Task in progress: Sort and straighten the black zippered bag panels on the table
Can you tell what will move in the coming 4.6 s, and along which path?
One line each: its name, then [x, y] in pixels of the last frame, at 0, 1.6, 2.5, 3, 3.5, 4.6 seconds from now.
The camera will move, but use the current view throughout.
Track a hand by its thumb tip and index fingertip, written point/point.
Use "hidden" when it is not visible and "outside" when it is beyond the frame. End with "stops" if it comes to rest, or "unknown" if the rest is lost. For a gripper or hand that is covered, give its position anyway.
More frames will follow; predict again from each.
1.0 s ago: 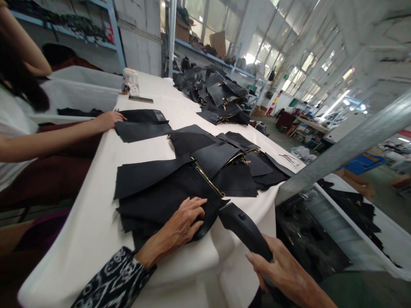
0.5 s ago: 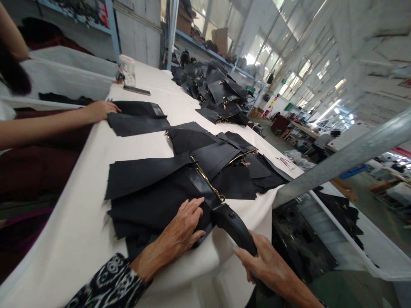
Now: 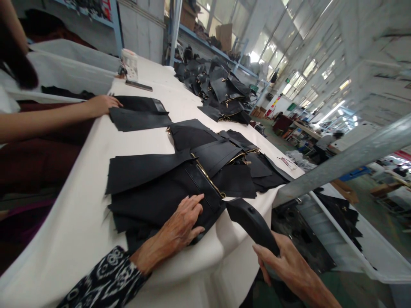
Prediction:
black handheld trimmer tool: [253, 224] [205, 185] [200, 184] [227, 179] [276, 201] [209, 219]
black zippered bag panel: [164, 193] [166, 207] [165, 212] [177, 214] [153, 159] [135, 189]
left hand: [200, 227]/[201, 218] [158, 172]/[171, 169] [164, 178]/[175, 178] [171, 181]/[174, 181] [143, 98]/[147, 101] [163, 216]/[175, 209]
right hand: [252, 242]/[259, 257] [201, 204]/[209, 211] [196, 199]/[205, 207] [223, 188]/[232, 203] [271, 221]/[279, 237] [212, 240]/[216, 242]

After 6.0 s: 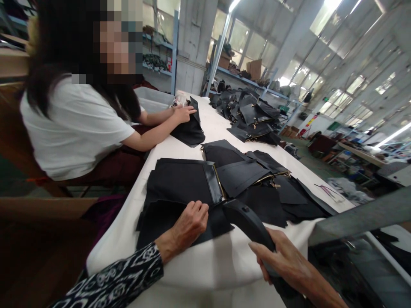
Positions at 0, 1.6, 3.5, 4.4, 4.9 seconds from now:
black handheld trimmer tool: [249, 222] [256, 221] [259, 256] outside outside
black zippered bag panel: [182, 197] [183, 200] [193, 280] outside outside
left hand: [202, 214]/[204, 214] [207, 228]/[205, 235] [195, 224]/[201, 214] outside/[213, 284] [190, 277]/[196, 248]
right hand: [250, 242]/[257, 253] [254, 240]/[265, 256] [262, 307]/[259, 301] outside outside

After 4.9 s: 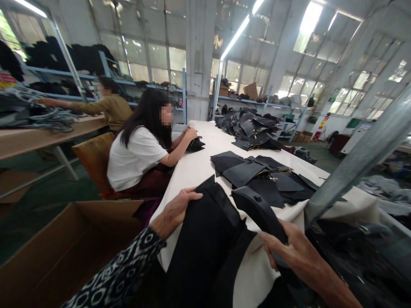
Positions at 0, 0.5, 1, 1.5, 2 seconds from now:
black handheld trimmer tool: [260, 211] [256, 223] [253, 232] [231, 244] [237, 238]
black zippered bag panel: [205, 244] [199, 164] [203, 202] [200, 202] [199, 201]
left hand: [203, 198]/[206, 191] [184, 130]/[185, 129] [187, 206]/[183, 209] [184, 211]/[184, 213] [186, 212]/[184, 214]

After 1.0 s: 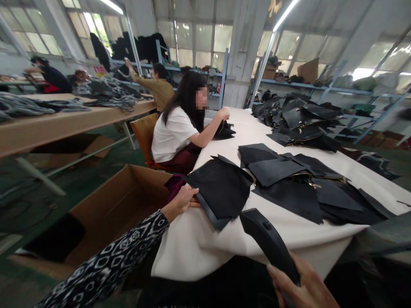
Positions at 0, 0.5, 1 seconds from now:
black handheld trimmer tool: [270, 240] [240, 241] [248, 238]
right hand: [266, 264]/[275, 283] [240, 261]/[240, 258] [252, 263]/[249, 258]

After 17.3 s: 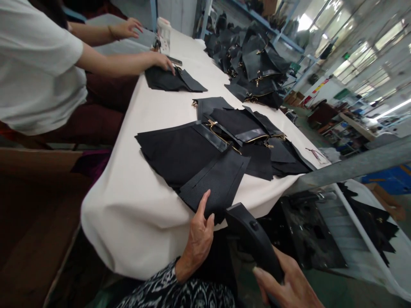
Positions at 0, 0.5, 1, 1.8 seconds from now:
black handheld trimmer tool: [254, 238] [251, 223] [253, 227] [214, 193]
black zippered bag panel: [196, 167] [194, 166] [194, 167] [189, 160]
left hand: [213, 213]/[208, 191] [212, 213]/[206, 191] [190, 203]/[176, 185] [181, 201]/[165, 183]
right hand: [254, 266]/[256, 271] [251, 249]/[254, 255] [251, 256]/[258, 269] [216, 216]/[219, 218]

